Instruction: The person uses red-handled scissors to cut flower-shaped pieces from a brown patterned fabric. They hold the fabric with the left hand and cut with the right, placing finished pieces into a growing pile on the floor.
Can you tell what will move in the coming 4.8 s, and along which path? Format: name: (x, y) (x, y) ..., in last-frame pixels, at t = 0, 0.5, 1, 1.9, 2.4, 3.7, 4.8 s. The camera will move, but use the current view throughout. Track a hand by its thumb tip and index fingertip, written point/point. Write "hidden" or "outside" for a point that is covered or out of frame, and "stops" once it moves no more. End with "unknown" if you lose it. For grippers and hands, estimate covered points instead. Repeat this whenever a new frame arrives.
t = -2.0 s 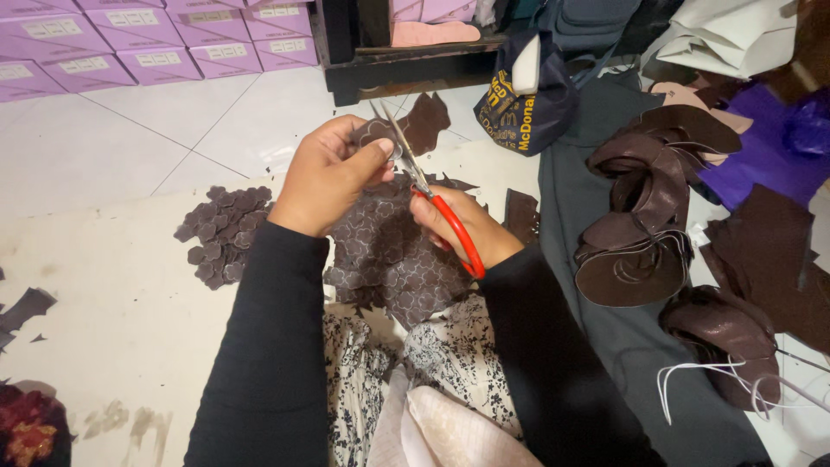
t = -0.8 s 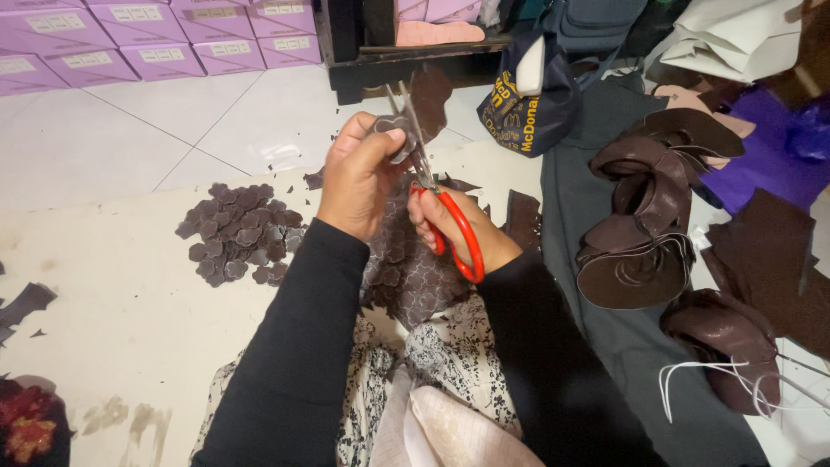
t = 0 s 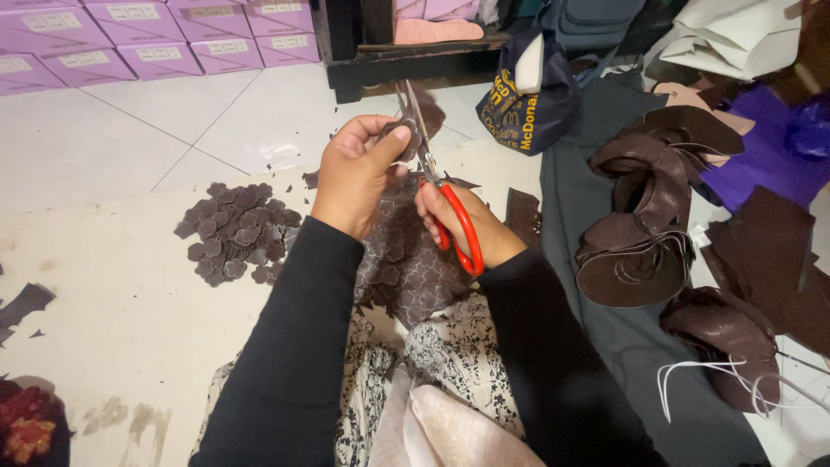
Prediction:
red-handled scissors: (434, 176) (434, 178) (437, 176) (434, 187) (420, 193) (429, 190) (428, 186)
brown fabric strip with flower outlines: (415, 121) (416, 109) (414, 106) (415, 135) (370, 127) (408, 141) (409, 137)
left hand: (402, 131)/(398, 126) (402, 131)/(395, 119) (405, 132)/(400, 114) (407, 147)/(400, 129) (368, 118)/(362, 110) (405, 150)/(399, 140) (401, 147)/(395, 139)
right hand: (428, 187)/(425, 216) (428, 187)/(421, 220) (430, 184)/(422, 218) (421, 198)/(424, 223) (415, 205)/(422, 233) (423, 204)/(422, 231) (419, 194)/(430, 229)

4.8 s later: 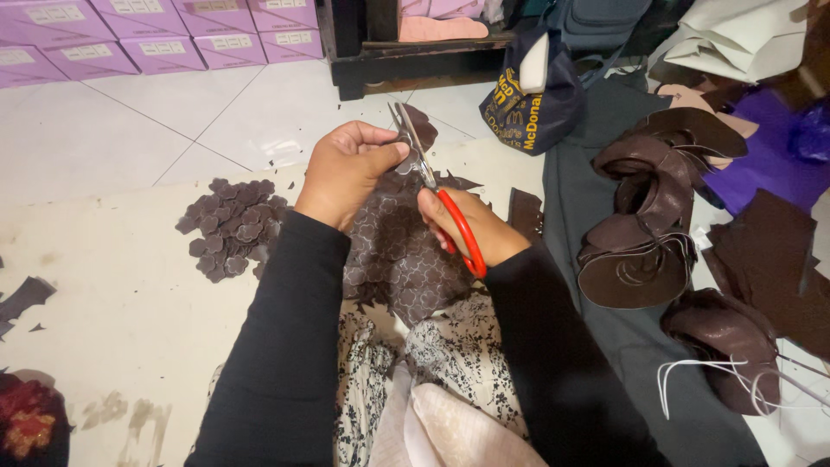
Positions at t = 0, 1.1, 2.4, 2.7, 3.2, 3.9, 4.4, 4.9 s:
brown fabric strip with flower outlines: (414, 135) (412, 131) (413, 138) (413, 127) (415, 136) (374, 121) (392, 116) (402, 132)
left hand: (405, 145)/(400, 137) (400, 139)/(399, 128) (404, 148)/(396, 141) (405, 134)/(393, 132) (406, 132)/(396, 126) (371, 112)/(351, 91) (386, 128)/(366, 107) (396, 134)/(379, 119)
right hand: (423, 193)/(433, 228) (429, 198)/(424, 223) (424, 208)/(419, 223) (424, 195)/(421, 216) (432, 185)/(417, 218) (424, 202)/(428, 232) (425, 196)/(434, 226) (424, 192)/(427, 222)

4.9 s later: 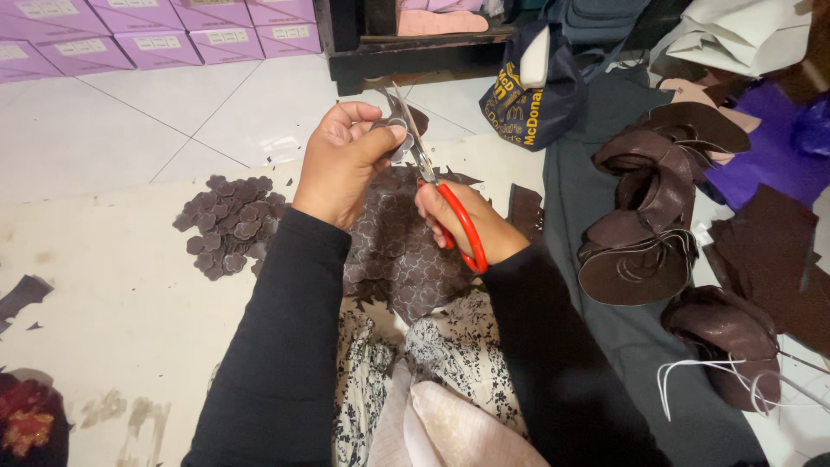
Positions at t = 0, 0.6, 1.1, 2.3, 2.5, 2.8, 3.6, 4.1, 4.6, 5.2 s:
brown fabric strip with flower outlines: (401, 128) (404, 111) (394, 124) (401, 111) (393, 119) (399, 118) (405, 114) (381, 121) (377, 120) (379, 100)
left hand: (395, 130)/(377, 115) (393, 123)/(372, 110) (379, 132)/(363, 116) (396, 125)/(397, 127) (393, 126)/(395, 127) (395, 125)/(397, 132) (406, 119)/(412, 110) (388, 128)/(397, 127) (381, 124)/(393, 123) (388, 117)/(390, 121)
right hand: (424, 189)/(426, 220) (423, 184)/(430, 215) (419, 193)/(439, 222) (423, 181)/(435, 215) (426, 183)/(435, 214) (423, 189)/(432, 217) (424, 172)/(422, 209) (418, 183)/(417, 218) stops

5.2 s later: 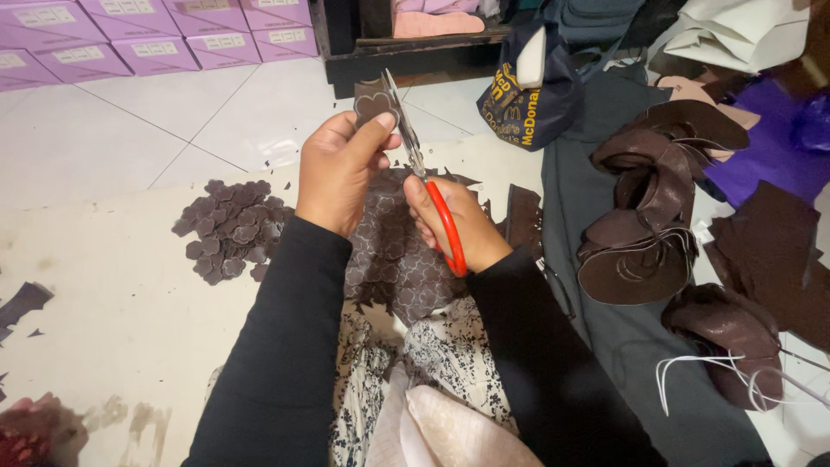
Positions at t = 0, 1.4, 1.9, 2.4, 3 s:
brown fabric strip with flower outlines: (373, 104) (367, 119) (368, 121) stops
left hand: (384, 120)/(386, 124) (368, 130)/(378, 132) (372, 127)/(378, 132) stops

